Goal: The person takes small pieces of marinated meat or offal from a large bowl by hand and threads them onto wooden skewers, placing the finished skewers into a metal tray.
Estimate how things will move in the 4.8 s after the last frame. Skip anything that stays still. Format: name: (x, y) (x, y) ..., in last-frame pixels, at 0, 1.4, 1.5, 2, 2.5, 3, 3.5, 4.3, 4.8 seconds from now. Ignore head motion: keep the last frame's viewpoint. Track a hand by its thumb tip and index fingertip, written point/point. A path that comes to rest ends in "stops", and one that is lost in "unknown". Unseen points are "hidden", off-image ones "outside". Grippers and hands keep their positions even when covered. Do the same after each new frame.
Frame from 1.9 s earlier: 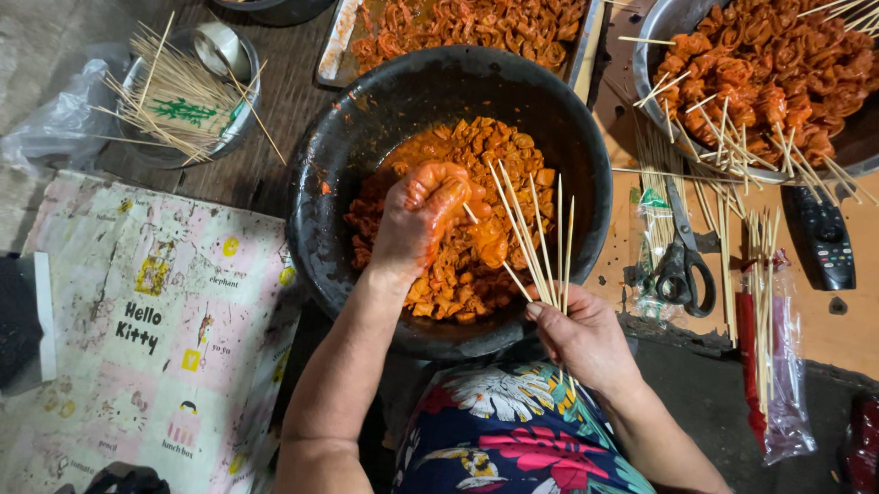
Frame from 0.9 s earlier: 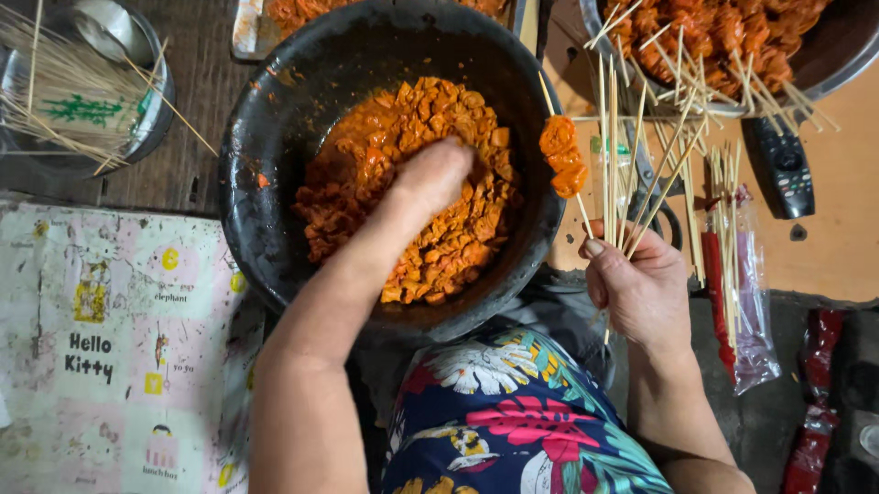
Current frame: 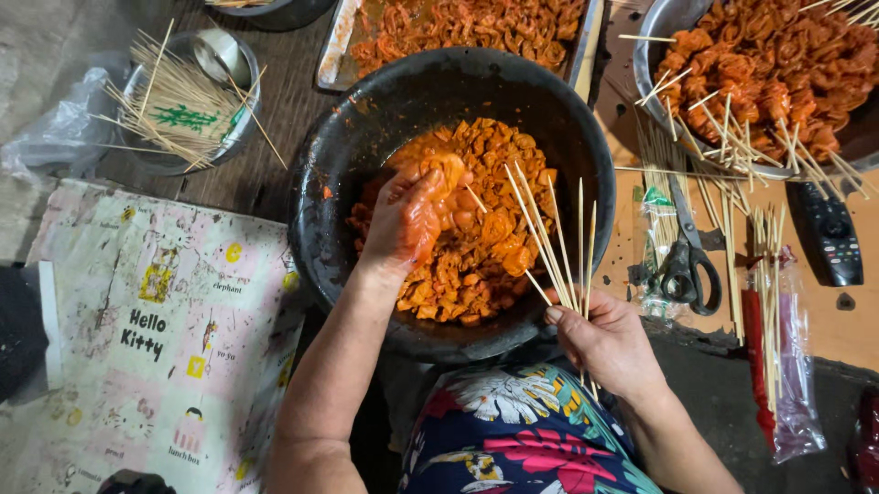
bunch of bare wooden skewers: (566, 268) (540, 262) (542, 255) (525, 258) (530, 264) (529, 269) (529, 271) (525, 264) (515, 268)
wooden skewer with marinated meat: (508, 247) (477, 242) (481, 231) (465, 235) (470, 244) (468, 258) (465, 256) (457, 236) (454, 249)
left hand: (433, 171)/(448, 162) (434, 229)/(440, 191) (434, 224)/(439, 193) (391, 194)/(392, 178) (397, 180)/(402, 158) (408, 195)/(414, 182) (410, 206)/(417, 186) (391, 223)/(403, 198) (446, 217)/(452, 207)
right hand: (556, 314)/(546, 303) (532, 307)/(523, 298) (530, 302)/(524, 300) (523, 307)/(513, 297) (527, 311)/(519, 307) (526, 314)/(516, 309) (523, 317)/(513, 314) (508, 302)/(503, 300) (504, 308)/(496, 302)

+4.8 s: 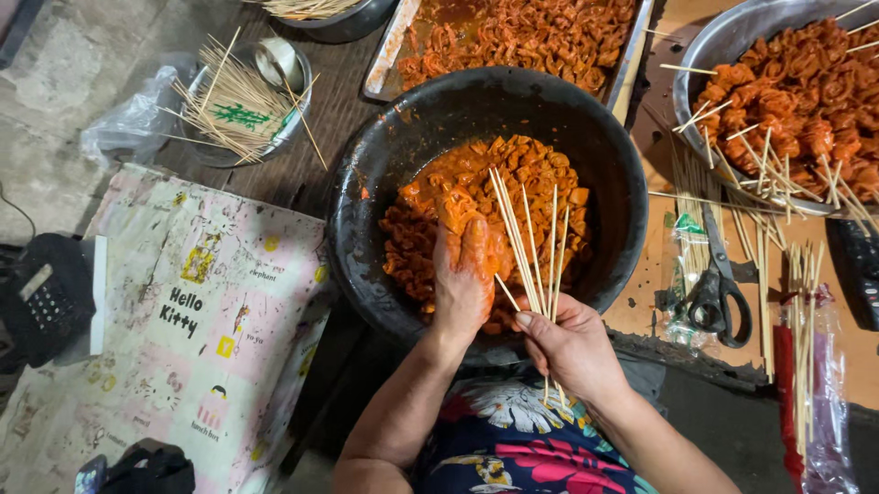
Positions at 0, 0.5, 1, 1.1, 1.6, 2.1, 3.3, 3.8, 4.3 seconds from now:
bunch of bare wooden skewers: (540, 277) (549, 274) (528, 272) (521, 278) (670, 243) (648, 255) (711, 253) (667, 260) (697, 256)
wooden skewer with marinated meat: (481, 254) (485, 244) (472, 249) (466, 255) (606, 195) (582, 218) (664, 206) (609, 218) (634, 210)
left hand: (476, 222)/(482, 213) (424, 205)/(444, 182) (440, 201)/(454, 197) (439, 200)/(453, 199) (518, 206)/(523, 201) (510, 167)/(517, 164) (560, 223)/(558, 214) (528, 209)/(542, 189) (496, 215)/(503, 212)
right hand: (526, 315)/(519, 309) (542, 318)/(537, 309) (530, 322)/(523, 321) (524, 329)/(515, 323) (643, 286)/(638, 285) (640, 307)/(632, 302) (692, 305)/(684, 301) (646, 316)/(637, 312) (666, 303)/(662, 298)

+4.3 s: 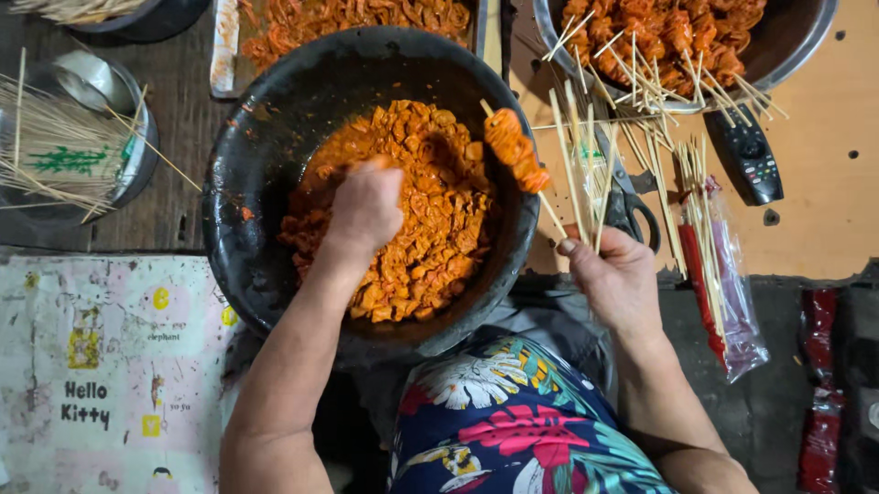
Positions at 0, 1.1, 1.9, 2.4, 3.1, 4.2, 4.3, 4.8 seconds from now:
bunch of bare wooden skewers: (586, 189) (530, 226) (498, 239) (478, 227) outside (590, 176) (599, 181) (598, 170)
wooden skewer with marinated meat: (521, 156) (458, 208) (430, 225) (419, 222) (703, 34) hidden hidden hidden
left hand: (391, 192)/(398, 187) (389, 143)/(390, 130) (371, 169)/(375, 155) (371, 192)/(376, 172) (374, 238)/(371, 212) (349, 239)/(296, 191) (297, 219)/(188, 175) (392, 211)/(393, 177)
right hand: (569, 242)/(565, 238) (535, 275)/(526, 268) (504, 292)/(494, 283) (507, 283)/(498, 280) (724, 69)/(724, 72) (589, 220)/(602, 227) (591, 218)/(603, 227) (594, 219)/(603, 209)

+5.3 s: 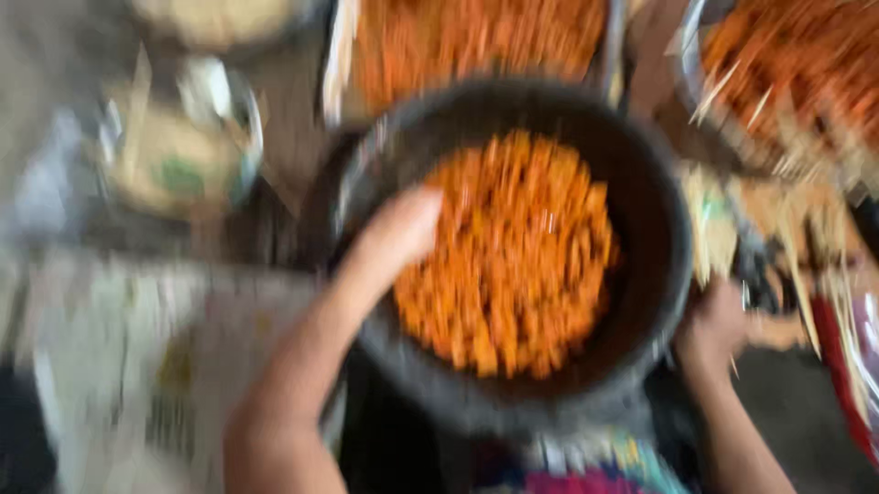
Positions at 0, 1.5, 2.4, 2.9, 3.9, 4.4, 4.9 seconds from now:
bunch of bare wooden skewers: (705, 247) (689, 227) (555, 320) (548, 325) (590, 326) (576, 286) (560, 287)
wooden skewer with marinated meat: hidden hidden (497, 310) (500, 329) (535, 312) (492, 273) (496, 278)
left hand: (422, 213)/(433, 204) (456, 281)/(461, 267) (422, 252)/(422, 243) (432, 281)/(435, 270) (427, 283)/(428, 275) (428, 280)/(429, 264) (426, 261)/(430, 249)
right hand: (697, 282)/(706, 271) (683, 277)/(684, 265) (554, 374)/(546, 371) (555, 381)/(545, 375) (589, 385)/(580, 375) (562, 357)/(551, 348) (559, 355)/(552, 347)

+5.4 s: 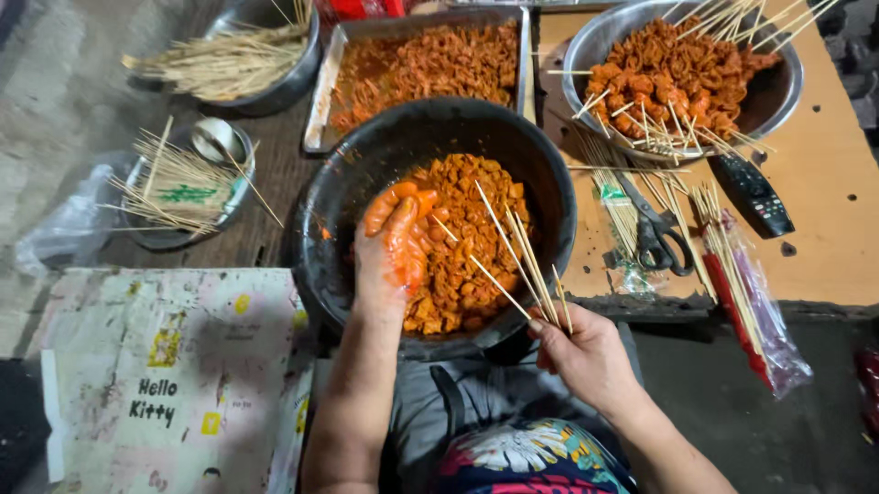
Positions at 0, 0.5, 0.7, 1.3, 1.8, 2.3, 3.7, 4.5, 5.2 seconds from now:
bunch of bare wooden skewers: (536, 274) (524, 268) (522, 265) (548, 262) (545, 258) (538, 256) (489, 260) (597, 247) (538, 269)
wooden skewer with marinated meat: (478, 263) (478, 269) (479, 268) (507, 267) (503, 260) (498, 262) (451, 274) (547, 234) (495, 269)
left hand: (406, 202)/(408, 188) (424, 217)/(425, 209) (437, 229)/(441, 220) (416, 250)/(412, 233) (408, 254)/(404, 247) (406, 215)/(404, 205) (433, 263)/(437, 248) (440, 212)/(442, 197) (415, 200)/(423, 190)
right hand: (536, 327)/(528, 317) (528, 321)/(522, 321) (523, 318)/(517, 317) (549, 318)/(546, 318) (548, 313)/(542, 310) (540, 309)/(535, 308) (499, 310)/(501, 319) (583, 289)/(576, 293) (540, 317)/(532, 313)

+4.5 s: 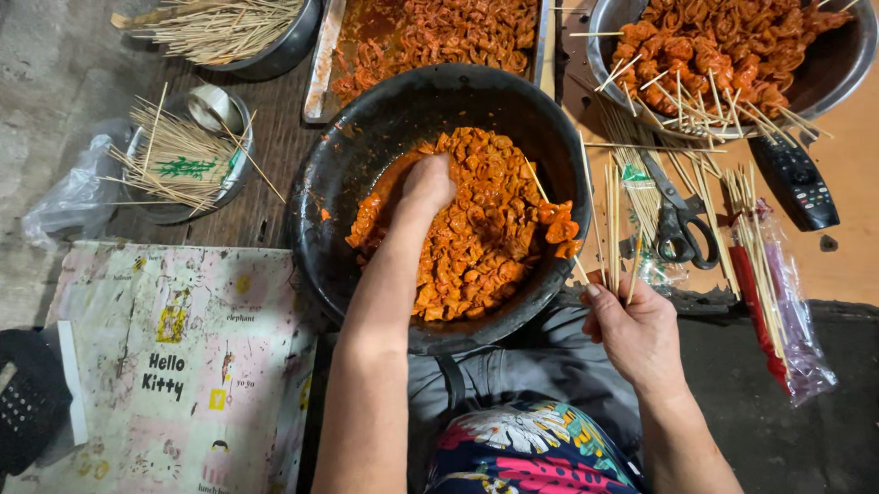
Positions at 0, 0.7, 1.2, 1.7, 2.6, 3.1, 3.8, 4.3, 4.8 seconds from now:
bunch of bare wooden skewers: (613, 240) (544, 263) (531, 269) (514, 275) (501, 276) (496, 272) (475, 270) (607, 242) (635, 241)
wooden skewer with marinated meat: (558, 222) (496, 261) (485, 268) (468, 274) (459, 279) (452, 278) (423, 268) (549, 227) (573, 218)
left hand: (443, 181)/(446, 164) (410, 182)/(420, 170) (420, 211)/(427, 197) (397, 214)/(407, 207) (387, 235)/(402, 224) (381, 218)/(390, 207) (392, 240)/(403, 233) (420, 204)/(426, 190) (448, 185)/(457, 174)
right hand: (592, 287)/(584, 290) (543, 316)/(535, 310) (529, 322)/(521, 316) (518, 329)/(511, 321) (499, 326)/(497, 331) (495, 325)/(489, 325) (475, 321)/(468, 317) (583, 296)/(576, 289) (607, 290)/(603, 283)

